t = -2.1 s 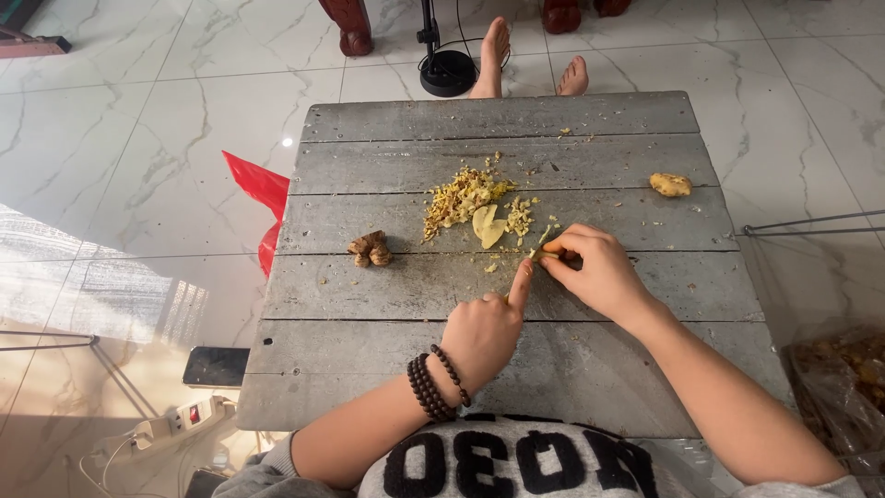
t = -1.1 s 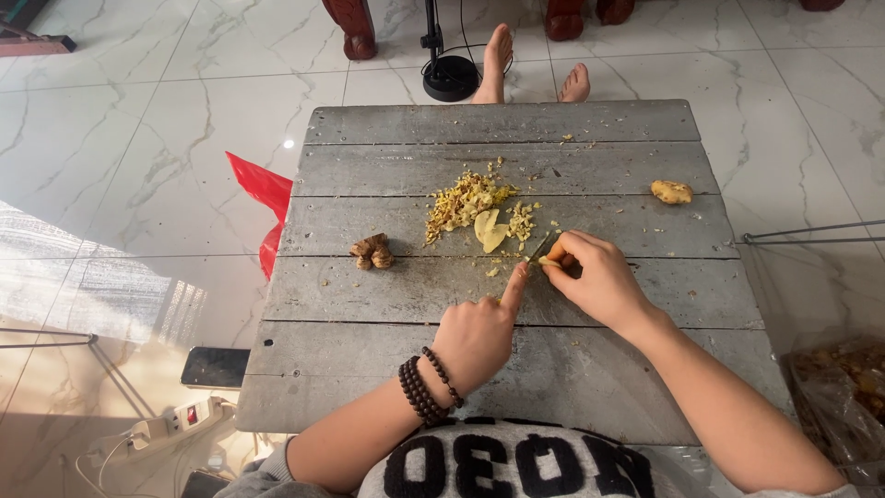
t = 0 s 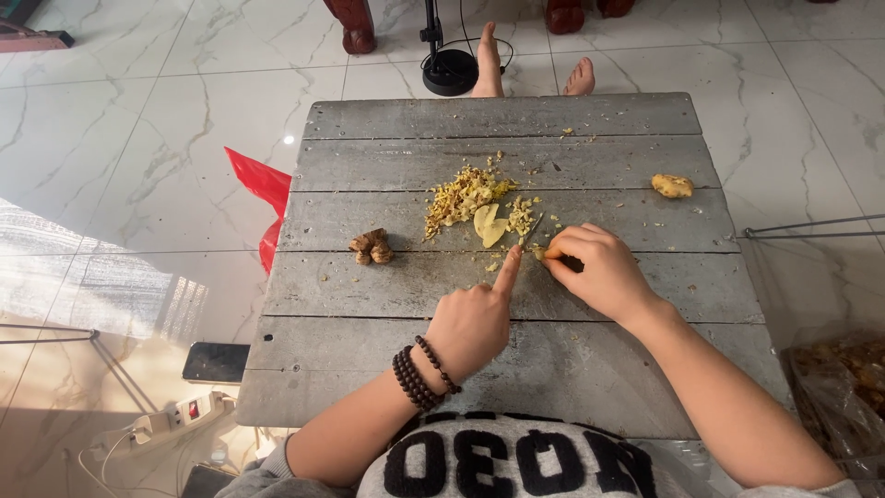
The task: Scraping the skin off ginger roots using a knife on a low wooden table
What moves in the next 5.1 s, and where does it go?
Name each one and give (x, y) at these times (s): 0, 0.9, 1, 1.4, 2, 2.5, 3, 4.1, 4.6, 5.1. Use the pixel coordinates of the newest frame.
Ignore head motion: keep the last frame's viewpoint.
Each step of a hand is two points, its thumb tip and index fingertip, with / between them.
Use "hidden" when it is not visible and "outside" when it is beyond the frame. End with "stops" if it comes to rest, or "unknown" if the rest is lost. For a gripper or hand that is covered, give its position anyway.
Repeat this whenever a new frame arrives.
small knife: (530, 232) (534, 234) (536, 234) (539, 237) (539, 236) (538, 237) (540, 236) (539, 245) (536, 252) (536, 239)
left hand: (495, 301)/(518, 248) (497, 301)/(519, 249) (497, 301)/(521, 250) (499, 302)/(520, 255) (500, 305)/(522, 254) (501, 307)/(519, 256) (504, 307)/(522, 255) (501, 322)/(526, 263) (497, 319)/(523, 267) (497, 310)/(516, 256)
right hand: (552, 261)/(550, 258) (557, 246)/(547, 246) (559, 247)/(547, 247) (553, 264)/(546, 250) (552, 254)/(547, 243) (547, 255)/(546, 236) (549, 255)/(546, 246) stops

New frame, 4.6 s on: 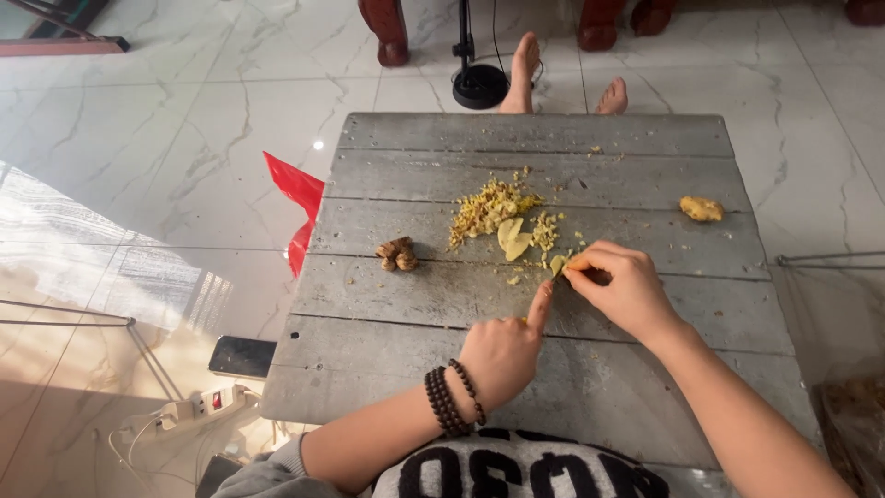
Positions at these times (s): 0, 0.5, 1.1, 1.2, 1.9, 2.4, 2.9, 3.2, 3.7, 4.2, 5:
small knife: (561, 267) (563, 255) (559, 238) (559, 239) (563, 233) (566, 238) (564, 240) (566, 264) (557, 217) (533, 194) (535, 203)
peeled ginger piece: (561, 266) (567, 267) (572, 273) (573, 272) (579, 266) (573, 271) (583, 269) (576, 269) hidden hidden hidden
small peeled ginger slice: hidden hidden (558, 273) (558, 273) (568, 256) (563, 279) (568, 273) (571, 263) (559, 278) (554, 283) (554, 284)
left hand: (520, 333)/(548, 281) (520, 324)/(542, 271) (517, 306)/(539, 254) (521, 308)/(540, 255) (524, 306)/(542, 250) (521, 305)/(545, 252) (521, 306)/(544, 257) (524, 323)/(546, 278) (515, 294)/(536, 238) (499, 282)/(512, 220) (496, 276)/(496, 215)
right hand: (573, 270)/(572, 271) (577, 272)/(575, 265) (587, 263)/(581, 265) (583, 262)/(583, 267) (584, 258)/(577, 261) (577, 277)/(579, 277) (582, 274)/(582, 267) (571, 279)/(574, 273) (566, 283)/(567, 279) (574, 278)/(554, 285) (568, 260)/(561, 249)

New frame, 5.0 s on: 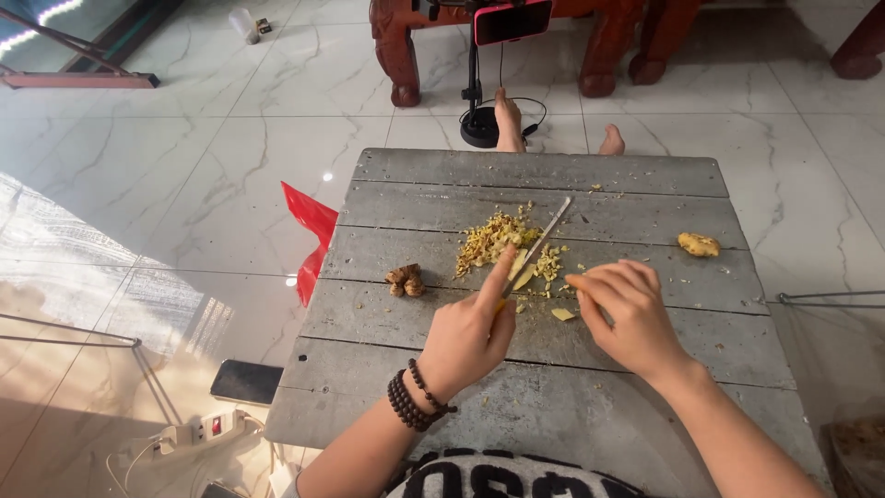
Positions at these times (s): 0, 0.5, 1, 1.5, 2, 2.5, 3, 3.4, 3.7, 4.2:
small knife: (545, 235) (525, 236) (532, 241) (543, 250) (548, 257) (543, 280) (529, 264) (526, 265) (532, 270) (532, 269)
small peeled ginger slice: (563, 314) (563, 314) (563, 314) (563, 314) (564, 305) (574, 299) (576, 297) (583, 297) (581, 299) (571, 308)
left hand: (505, 305)/(507, 246) (497, 302)/(495, 257) (501, 307)/(504, 262) (506, 314)/(510, 270) (510, 319)/(517, 276) (507, 334)/(527, 294) (499, 324)/(517, 282) (500, 316)/(514, 282) (501, 324)/(518, 288) (503, 315)/(523, 282)
right hand: (575, 291)/(568, 280) (580, 289)/(580, 278) (572, 294)/(572, 284) (568, 321)/(571, 299) (569, 310)/(571, 302) (582, 297)/(584, 298) (586, 297)/(589, 303) (594, 296)/(594, 300) (591, 301)/(593, 303) (579, 309)/(580, 311)

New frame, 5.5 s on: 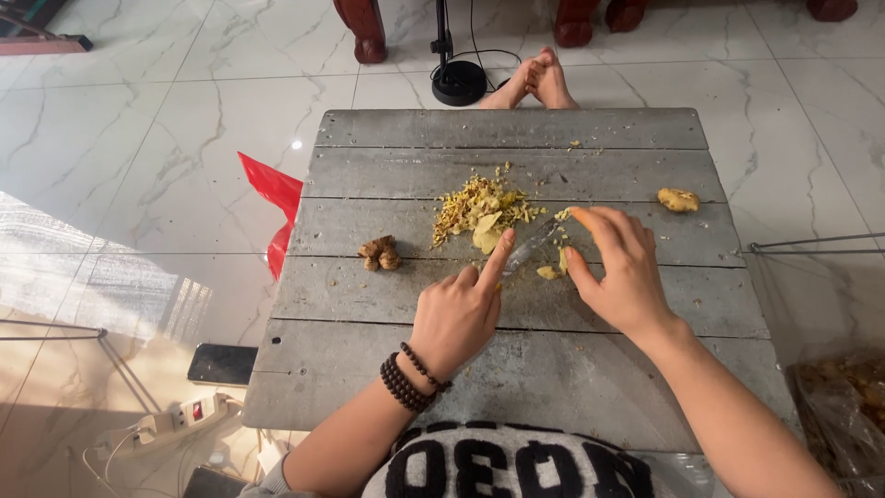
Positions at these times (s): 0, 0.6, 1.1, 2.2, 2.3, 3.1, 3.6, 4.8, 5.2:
small knife: (531, 243) (533, 247) (524, 261) (526, 248) (535, 252) (503, 236) (505, 234) (538, 249) (548, 245)
peeled ginger piece: (564, 257) (564, 257) (564, 257) (565, 259) (565, 260) (584, 249) hidden hidden hidden
small peeled ginger slice: (548, 273) (548, 273) (548, 273) (548, 273) (548, 273) (548, 273) (542, 269) (554, 250) (554, 255)
left hand: (492, 287)/(513, 231) (492, 288)/(505, 227) (514, 311)/(511, 276) (519, 279)/(513, 256) (526, 288)/(519, 263) (496, 275)/(491, 250) (496, 275)/(493, 245) (512, 292)/(514, 264) (513, 299)/(527, 255)
right hand: (570, 251)/(569, 213) (568, 256)/(567, 202) (582, 236)/(585, 235) (568, 269)/(573, 254) (568, 270)/(569, 257) (597, 248)/(586, 242) (549, 278)/(546, 268) (567, 255)/(561, 245) (564, 261)/(559, 249)

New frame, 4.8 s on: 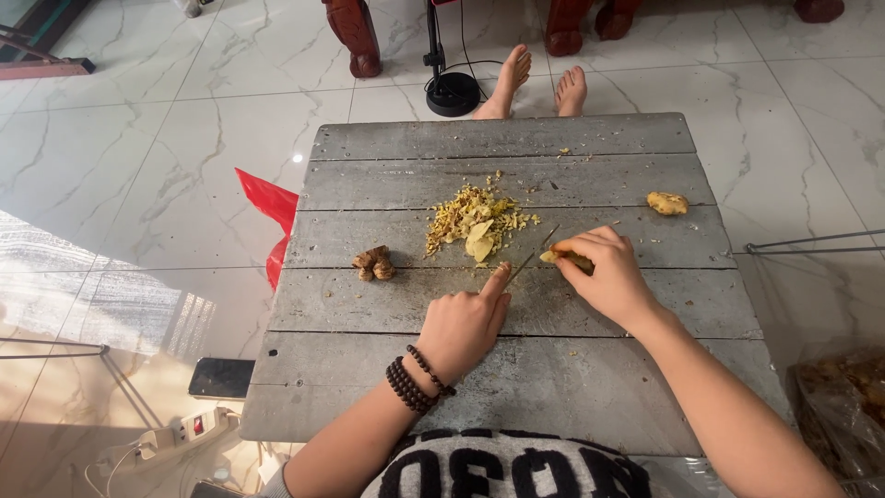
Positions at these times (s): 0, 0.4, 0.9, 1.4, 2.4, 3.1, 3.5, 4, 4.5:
small knife: (531, 255) (541, 251) (542, 254) (548, 253) (538, 256) (548, 258) (542, 257) (547, 236) (546, 219)
left hand: (506, 298)/(508, 270) (508, 304)/(520, 261) (503, 312)/(525, 268) (500, 311)/(531, 268) (494, 315)/(522, 263) (498, 316)/(532, 268) (496, 315)/(524, 268) (507, 305)/(531, 253) (508, 282)/(523, 237)
right hand: (561, 261)/(555, 251) (558, 266)/(553, 254) (561, 262)/(556, 258) (560, 290)/(553, 274) (556, 316)/(553, 279) (556, 317)/(554, 280) (556, 317)/(550, 279) (553, 271)/(556, 242) (545, 279)/(544, 242)

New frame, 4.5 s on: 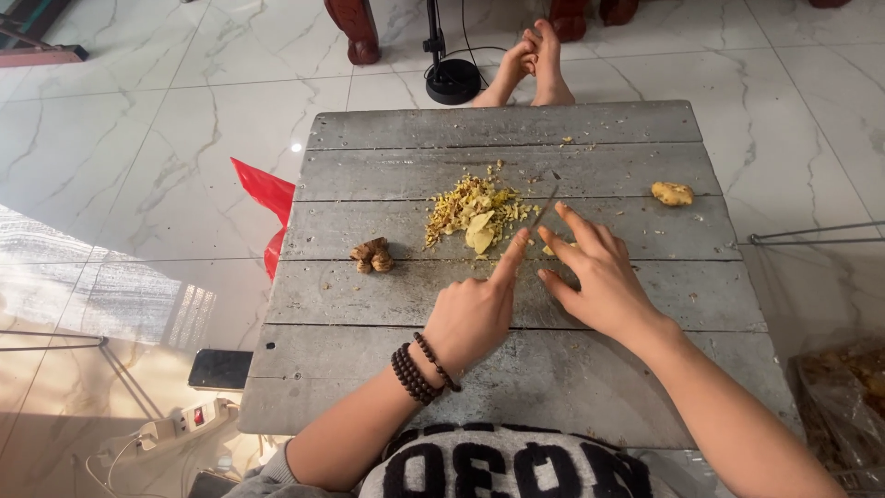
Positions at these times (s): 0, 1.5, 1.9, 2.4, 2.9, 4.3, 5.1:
small knife: (543, 210) (550, 197) (526, 222) (530, 217) (531, 235) (524, 235) (544, 233)
left hand: (505, 276)/(520, 229) (507, 272)/(527, 223) (498, 261)/(524, 218) (495, 274)/(513, 231) (492, 292)/(516, 251) (481, 292)/(504, 251) (505, 294)/(527, 251)
right hand: (543, 272)/(542, 233) (630, 214)/(560, 190) (640, 214)/(552, 214) (561, 244)/(561, 230) (555, 263)/(555, 247) (559, 265)/(558, 255) (560, 267)/(561, 260)

